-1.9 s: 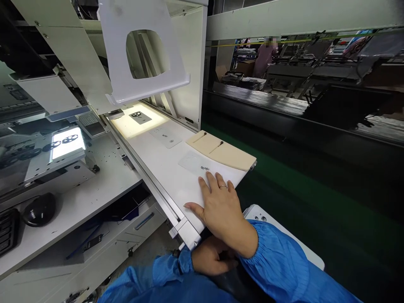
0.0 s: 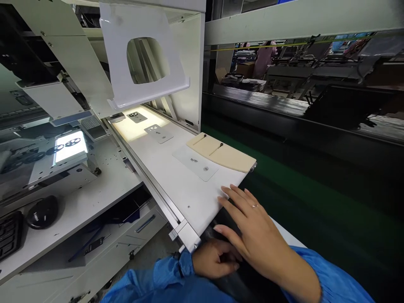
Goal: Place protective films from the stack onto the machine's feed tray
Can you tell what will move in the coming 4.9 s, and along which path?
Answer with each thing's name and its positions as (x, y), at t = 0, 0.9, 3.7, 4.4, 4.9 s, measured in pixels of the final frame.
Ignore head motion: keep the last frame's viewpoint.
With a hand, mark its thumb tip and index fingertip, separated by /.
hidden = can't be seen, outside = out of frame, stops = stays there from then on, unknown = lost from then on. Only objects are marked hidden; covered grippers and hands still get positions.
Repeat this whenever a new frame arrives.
clear protective film with camera cutouts: (284, 233) (282, 242) (290, 236) (286, 225) (212, 182)
right hand: (218, 222)/(218, 198) (273, 252)/(269, 233) (302, 247)/(300, 240) (304, 238)/(299, 225) (220, 192)/(213, 180)

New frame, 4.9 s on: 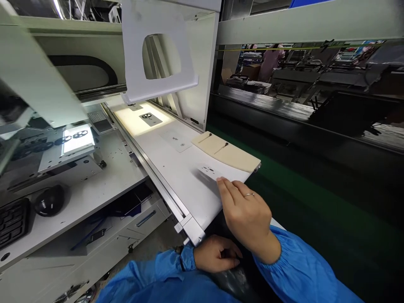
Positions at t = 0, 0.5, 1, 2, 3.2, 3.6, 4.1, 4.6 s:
clear protective film with camera cutouts: (218, 179) (223, 180) (225, 179) (216, 169) stops
right hand: (227, 188)/(220, 177) (221, 199)/(212, 184) (200, 209)/(208, 183) (193, 200)/(204, 176) (278, 252)/(273, 235) stops

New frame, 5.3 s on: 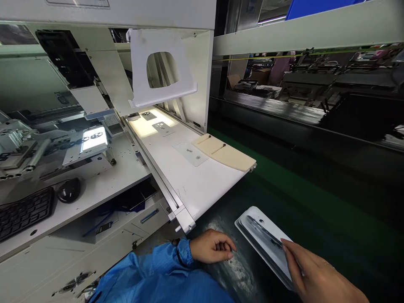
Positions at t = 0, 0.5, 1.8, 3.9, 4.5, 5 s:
clear protective film with camera cutouts: (275, 238) (280, 241) (283, 242) (283, 239) (283, 239) (274, 223)
right hand: (288, 252)/(279, 241) (295, 252)/(289, 240) (299, 246)/(293, 245) (296, 247)/(293, 245) (296, 245)/(293, 242) (286, 232)/(278, 221)

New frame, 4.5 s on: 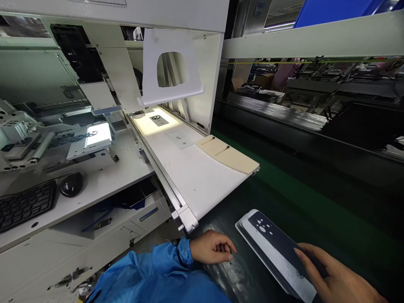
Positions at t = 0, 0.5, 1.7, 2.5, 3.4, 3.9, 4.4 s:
clear protective film with camera cutouts: (285, 242) (279, 225) (198, 161) (196, 155) stops
clear protective film with camera cutouts: (274, 249) (274, 249) hidden hidden (273, 241) (277, 244) (283, 244)
right hand: (298, 249)/(293, 247) (291, 236)/(282, 224) (184, 181)/(196, 167) (187, 184)/(198, 169) (263, 244)/(263, 230) (273, 251)/(261, 235) (291, 247)/(282, 244)

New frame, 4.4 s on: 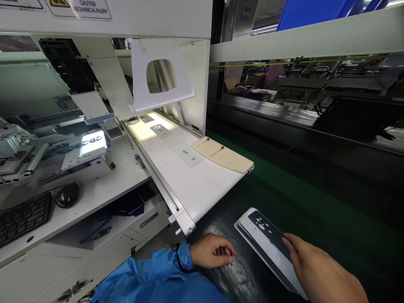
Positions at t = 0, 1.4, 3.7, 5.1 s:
clear protective film with camera cutouts: (280, 241) (279, 238) (260, 222) (191, 165)
right hand: (287, 243)/(279, 240) (295, 245)/(289, 245) (282, 228)/(271, 218) (182, 189)/(192, 173)

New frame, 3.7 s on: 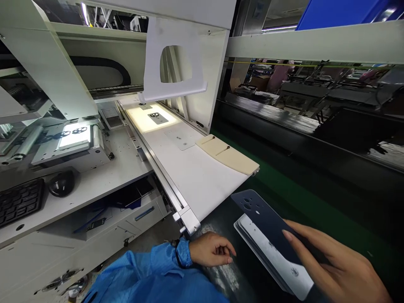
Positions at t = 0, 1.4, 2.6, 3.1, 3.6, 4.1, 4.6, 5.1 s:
clear protective film with camera cutouts: (276, 229) (202, 164) (200, 155) stops
clear protective film with camera cutouts: (271, 249) (271, 249) (271, 249) (274, 244) (275, 241) (281, 242) stops
right hand: (291, 235)/(278, 223) (187, 187)/(198, 170) (244, 222)/(239, 218) (260, 244)/(257, 230) (273, 250)/(266, 240) (290, 244)/(286, 241) (295, 249)/(288, 248) (295, 248)/(288, 247)

